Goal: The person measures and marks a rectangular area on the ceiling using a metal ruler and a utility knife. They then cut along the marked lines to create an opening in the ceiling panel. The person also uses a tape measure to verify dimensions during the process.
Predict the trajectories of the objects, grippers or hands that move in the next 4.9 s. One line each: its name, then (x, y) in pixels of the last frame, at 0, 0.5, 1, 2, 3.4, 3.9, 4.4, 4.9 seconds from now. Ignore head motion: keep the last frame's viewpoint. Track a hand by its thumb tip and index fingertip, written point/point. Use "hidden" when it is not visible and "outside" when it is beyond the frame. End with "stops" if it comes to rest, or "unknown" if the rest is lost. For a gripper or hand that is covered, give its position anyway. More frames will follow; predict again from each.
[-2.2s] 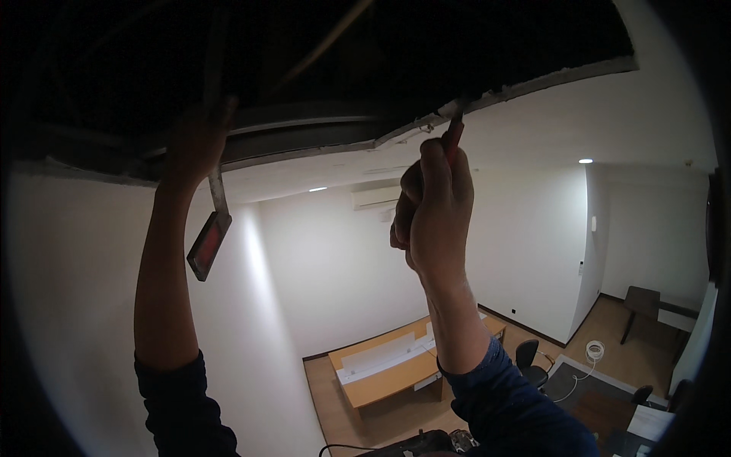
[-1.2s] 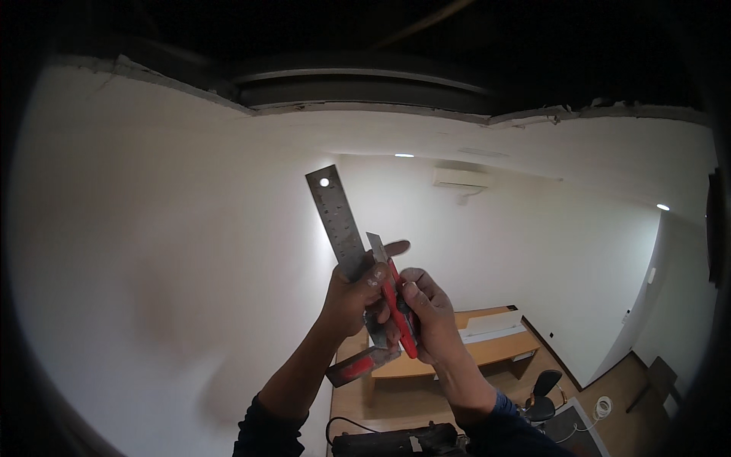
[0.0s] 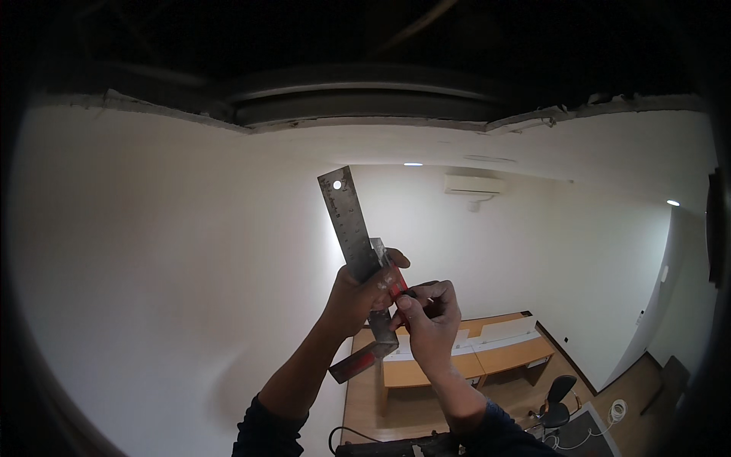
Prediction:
metal try square with red handle: (367, 274) (374, 270) (291, 145) (294, 130) (289, 133) (287, 130) (277, 126) (289, 131)
red utility knife: (395, 286) (411, 300) (550, 162) (524, 154) (505, 180) (495, 168) (493, 149) (480, 208)
left hand: (392, 268)/(400, 264) (394, 248)/(408, 258) (317, 58)/(315, 67) (312, 57)/(299, 83) (305, 55)/(295, 77) (306, 51)/(296, 69) (292, 56)/(284, 64) (307, 54)/(292, 81)
right hand: (404, 298)/(417, 293) (406, 307)/(408, 290) (524, 178)/(525, 168) (503, 166)/(498, 160) (487, 181)/(483, 180) (481, 168)/(481, 166) (472, 155)/(471, 159) (467, 205)/(468, 198)

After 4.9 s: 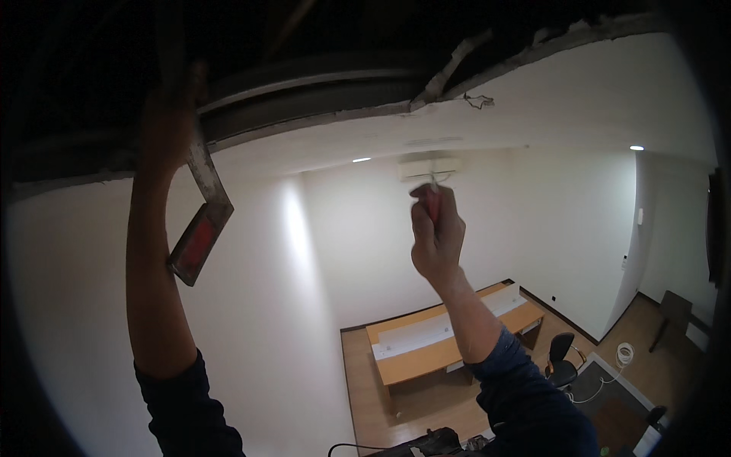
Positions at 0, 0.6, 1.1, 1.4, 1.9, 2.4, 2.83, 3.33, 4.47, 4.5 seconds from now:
metal try square with red handle: (200, 162) (196, 158) (197, 158) (200, 158) (200, 157) (196, 166) (191, 154) (193, 152) (264, 306) (264, 318)
red utility knife: (434, 203) (416, 145) (430, 183) (436, 144) (422, 148) (421, 212) (399, 157) (395, 158) hidden hidden
left hand: (201, 69)/(196, 104) (201, 66)/(196, 88) (190, 87)/(192, 76) (193, 81)/(192, 76) (201, 66)/(196, 96) (204, 86)/(198, 82) (192, 71)/(188, 101) (194, 65)/(186, 102) (261, 271)/(271, 289) (261, 287)/(270, 304)
right hand: (417, 203)/(418, 195) (406, 153)/(411, 151) (419, 188)/(417, 185) (421, 147)/(420, 154) (406, 150)/(404, 155) (418, 218)/(414, 209) (400, 153)/(380, 155) (392, 150)/(368, 152) (377, 413)/(381, 412) (377, 417)/(381, 415)

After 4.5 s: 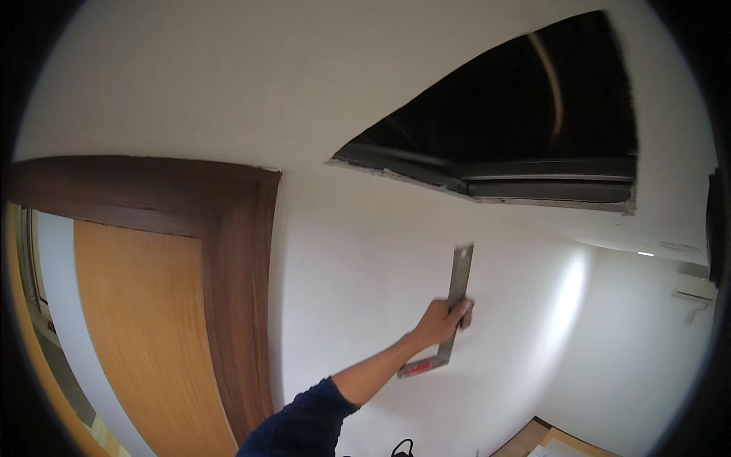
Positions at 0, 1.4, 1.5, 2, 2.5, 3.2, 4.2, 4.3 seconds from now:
metal try square with red handle: (451, 320) (410, 435) (403, 436) (392, 445) (411, 437) outside outside outside
red utility knife: hidden (357, 169) (328, 173) (401, 314) outside hidden hidden hidden
left hand: (463, 297)/(463, 315) (428, 424)/(419, 441) (418, 427)/(410, 444) (404, 435)/(401, 449) (426, 433)/(417, 447) outside outside outside
right hand: outside (327, 183)/(332, 192) (301, 181)/(308, 190) (394, 319)/(398, 316) outside unknown

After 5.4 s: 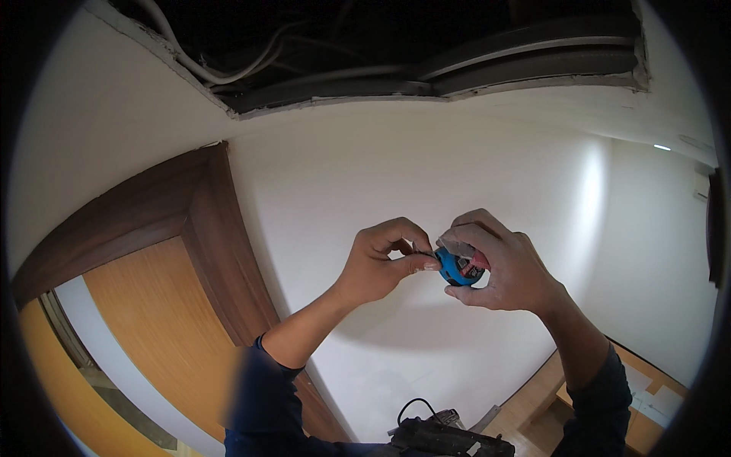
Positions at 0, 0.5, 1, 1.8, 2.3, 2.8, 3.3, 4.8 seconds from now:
red utility knife: (476, 258) (551, 205) (519, 138) (511, 289) (533, 377) (559, 393) (585, 286) (521, 210)
blue tape measure: (458, 265) (540, 199) (514, 132) (496, 275) (489, 362) (493, 368) (510, 274) (509, 208)
left hand: (431, 264)/(426, 252) (263, 147)/(268, 138) (237, 130)/(245, 122) (268, 178)/(275, 184) (343, 267)/(345, 272) (345, 265)/(352, 269) (314, 150)/(325, 148) (242, 117)/(247, 117)
right hand: (454, 289)/(453, 241) (543, 207)/(537, 175) (514, 144)/(513, 117) (497, 295)/(500, 268) (520, 387)/(528, 363) (549, 397)/(560, 377) (567, 289)/(581, 273) (500, 202)/(508, 208)

